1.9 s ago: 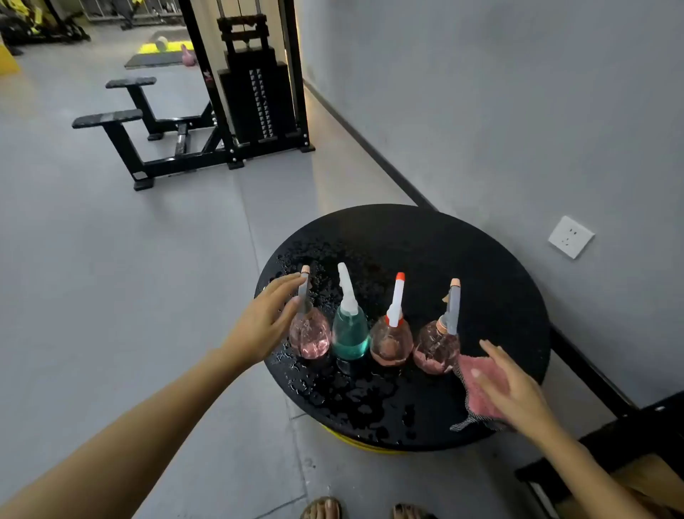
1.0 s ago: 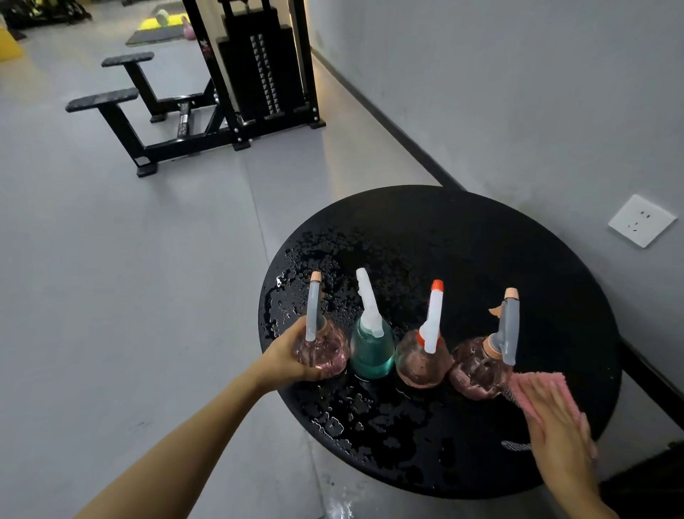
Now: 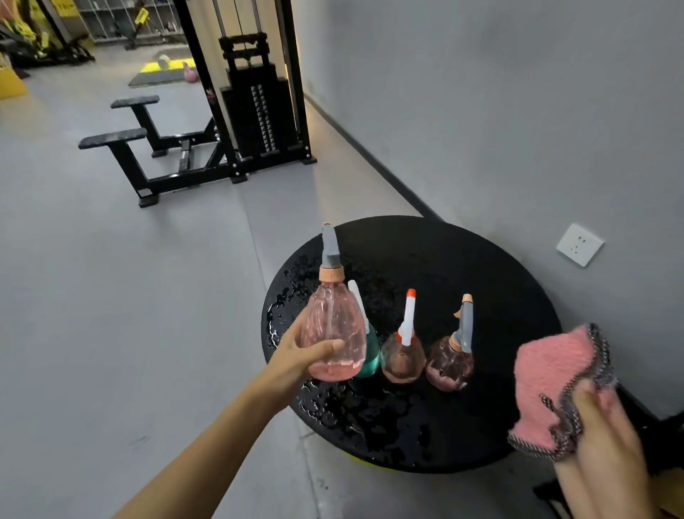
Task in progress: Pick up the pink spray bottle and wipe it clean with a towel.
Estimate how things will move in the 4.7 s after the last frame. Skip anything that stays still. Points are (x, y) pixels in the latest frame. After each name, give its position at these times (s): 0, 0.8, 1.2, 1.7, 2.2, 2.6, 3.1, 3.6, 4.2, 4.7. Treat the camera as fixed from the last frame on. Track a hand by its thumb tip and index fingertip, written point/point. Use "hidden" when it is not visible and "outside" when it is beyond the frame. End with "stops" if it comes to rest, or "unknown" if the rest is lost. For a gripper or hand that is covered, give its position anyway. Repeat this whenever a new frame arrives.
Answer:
clear pink spray bottle: (333, 318) (400, 335) (416, 356) (402, 370) (407, 402) (393, 416) (396, 418) (403, 441) (390, 453) (408, 474)
pink towel with checkered trim: (556, 391) (414, 328) (417, 338) (406, 384) (416, 412) (427, 443) (438, 461) (427, 494) (415, 492) (411, 451)
left hand: (346, 351)/(340, 311) (387, 301)/(430, 286) (404, 308)/(445, 292) (384, 341)/(426, 334) (389, 356)/(445, 327) (428, 377)/(432, 318) (399, 374)/(443, 334) (403, 397)/(452, 356) (448, 480)/(440, 362) (395, 424)/(470, 419)
right hand: (578, 379)/(573, 347) (396, 336)/(422, 235) (416, 294)/(429, 219) (394, 386)/(405, 293) (405, 394)/(408, 293) (409, 436)/(428, 324) (414, 442)/(424, 319) (420, 447)/(405, 322) (409, 460)/(414, 333) (415, 385)/(415, 271)

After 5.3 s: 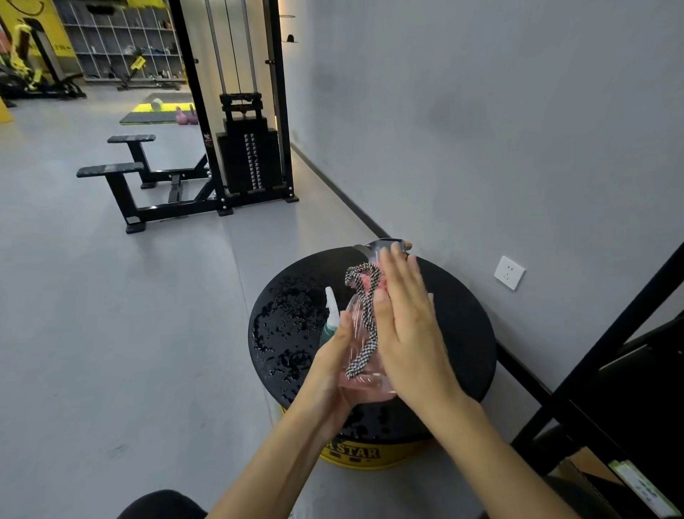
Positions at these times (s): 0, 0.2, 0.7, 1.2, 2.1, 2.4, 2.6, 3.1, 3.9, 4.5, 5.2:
clear pink spray bottle: (366, 338) (364, 336) (363, 344) (370, 350) stops
pink towel with checkered trim: (370, 305) (370, 325) (368, 315) (370, 317) (363, 342) (364, 326) (365, 342) (361, 341) (368, 274) (360, 275) (368, 273)
left hand: (350, 305)/(386, 304) (352, 305)/(389, 308) (359, 309)/(388, 308) (368, 325)/(400, 327) (351, 314)/(382, 315) (350, 326)/(396, 322) (339, 319)/(389, 316) (337, 319)/(382, 315) (338, 328)/(384, 340) (366, 357)/(395, 347) (376, 384)/(398, 360)
right hand: (376, 285)/(381, 243) (354, 348)/(366, 288) (371, 304)/(374, 258) (378, 292)/(375, 253) (350, 371)/(354, 305) (365, 305)/(368, 258) (349, 375)/(351, 307) (345, 368)/(345, 304) (345, 302)/(339, 255) (352, 292)/(332, 263) (378, 278)/(369, 239)

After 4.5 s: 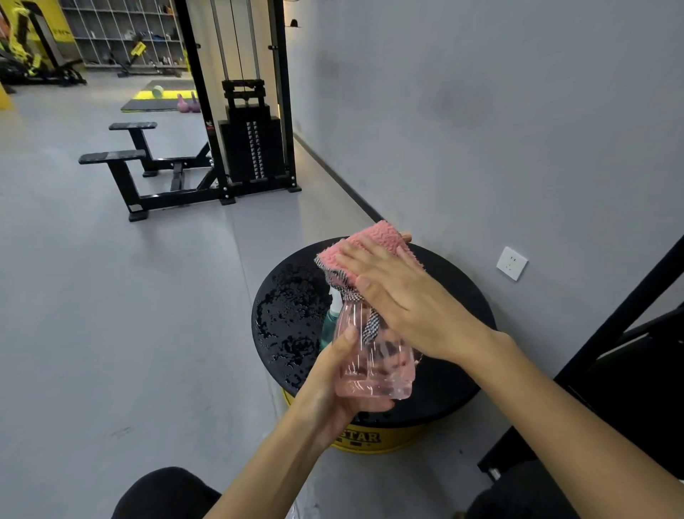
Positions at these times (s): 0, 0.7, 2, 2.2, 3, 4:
left hand: (371, 334)/(399, 328) (381, 361)/(401, 341) (385, 368)/(402, 336) (386, 370)/(404, 338) (381, 367)/(398, 339) (390, 377)/(400, 347)
right hand: (357, 273)/(337, 245) (383, 260)/(374, 222) (373, 284)/(374, 233) (375, 271)/(385, 219) (372, 275)/(370, 231) (354, 273)/(347, 233)

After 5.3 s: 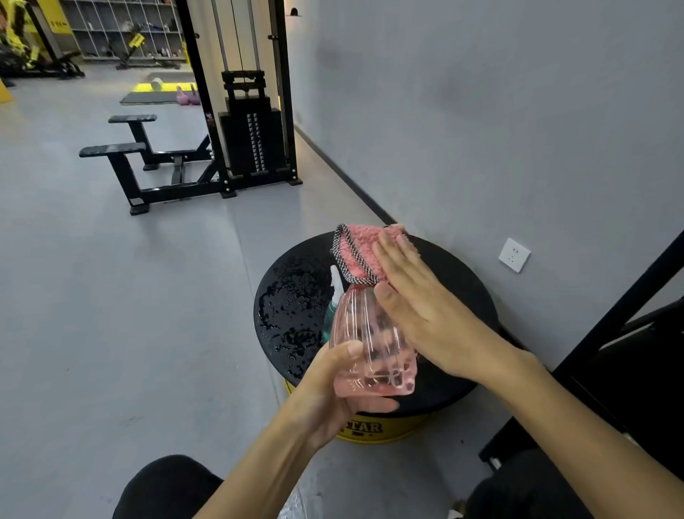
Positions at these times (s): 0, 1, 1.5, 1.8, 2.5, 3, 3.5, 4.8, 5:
clear pink spray bottle: (370, 325) (370, 327) (372, 333) (370, 327) (373, 331) (355, 319) (348, 317) (356, 326) (355, 323)
pink towel with checkered trim: (366, 254) (355, 260) (356, 266) (361, 256) (360, 259) (356, 290) stops
left hand: (381, 360)/(401, 336) (385, 356)/(395, 333) (383, 366)/(394, 340) (382, 362)/(400, 336) (385, 366)/(395, 340) (366, 348)/(383, 324) (359, 343)/(384, 329) (323, 309)/(385, 304) (327, 313)/(386, 317)
right hand: (376, 285)/(377, 233) (352, 281)/(345, 239) (361, 281)/(350, 243) (368, 270)/(365, 228) (372, 267)/(352, 240) (372, 296)/(345, 262) (357, 326)/(354, 253) (344, 311)/(354, 242) (344, 312)/(360, 241)

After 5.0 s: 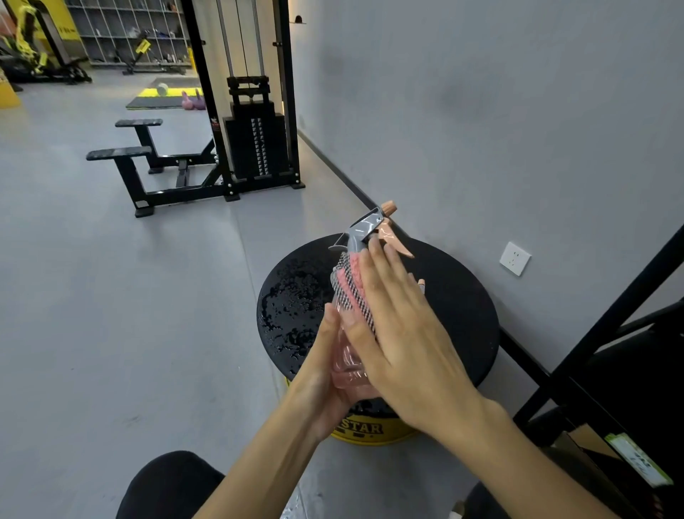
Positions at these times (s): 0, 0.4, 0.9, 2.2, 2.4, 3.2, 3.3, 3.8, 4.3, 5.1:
pink towel with checkered trim: (355, 287) (355, 285) (362, 278) (360, 301) (361, 304) (361, 284) (355, 294) (362, 279) (369, 268) (354, 312)
left hand: (330, 308)/(387, 313) (333, 313)/(388, 313) (337, 303)/(390, 310) (363, 320)/(384, 312) (359, 322)/(386, 311) (353, 320)/(384, 321) (345, 323)/(380, 317) (353, 332)/(394, 332) (368, 351)/(395, 327) (354, 334)/(384, 324)
right hand: (347, 307)/(363, 240) (345, 296)/(354, 235) (359, 285)/(362, 235) (361, 327)/(360, 261) (357, 333)/(361, 265) (364, 293)/(361, 231) (353, 317)/(355, 247) (368, 293)/(370, 234) (370, 273)/(382, 220) (351, 350)/(349, 280)

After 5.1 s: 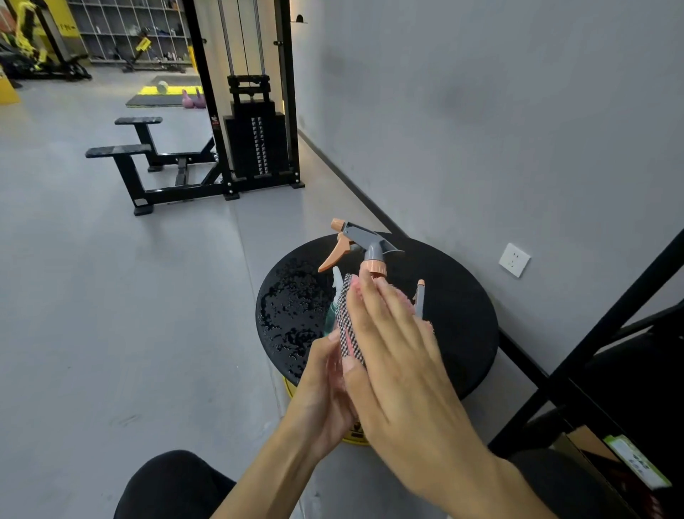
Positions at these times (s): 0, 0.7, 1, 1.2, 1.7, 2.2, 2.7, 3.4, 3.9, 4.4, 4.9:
clear pink spray bottle: (366, 323) (362, 330) (364, 337) (366, 344) (381, 344) (383, 347) (385, 350) (378, 346) (381, 351) (384, 355) (385, 355)
pink towel with checkered trim: (355, 312) (356, 305) (367, 318) (369, 316) (363, 256) (359, 263) (361, 260) (372, 269) (374, 270) (373, 258) (379, 263)
left hand: (354, 334)/(384, 325) (358, 329)/(387, 332) (356, 337)/(387, 339) (365, 340)/(387, 344) (366, 347)/(400, 340) (382, 370)/(408, 350) (387, 377)/(410, 350) (377, 366)/(404, 344) (384, 373)/(408, 346) (390, 380)/(405, 354) (392, 382)/(405, 353)
right hand: (351, 350)/(350, 280) (364, 309)/(350, 260) (358, 331)/(355, 270) (378, 339)/(364, 299) (348, 256)/(358, 210) (360, 266)/(356, 225) (356, 276)/(354, 228) (369, 295)/(362, 252) (372, 293)/(363, 249) (347, 285)/(334, 246) (345, 284)/(333, 247)

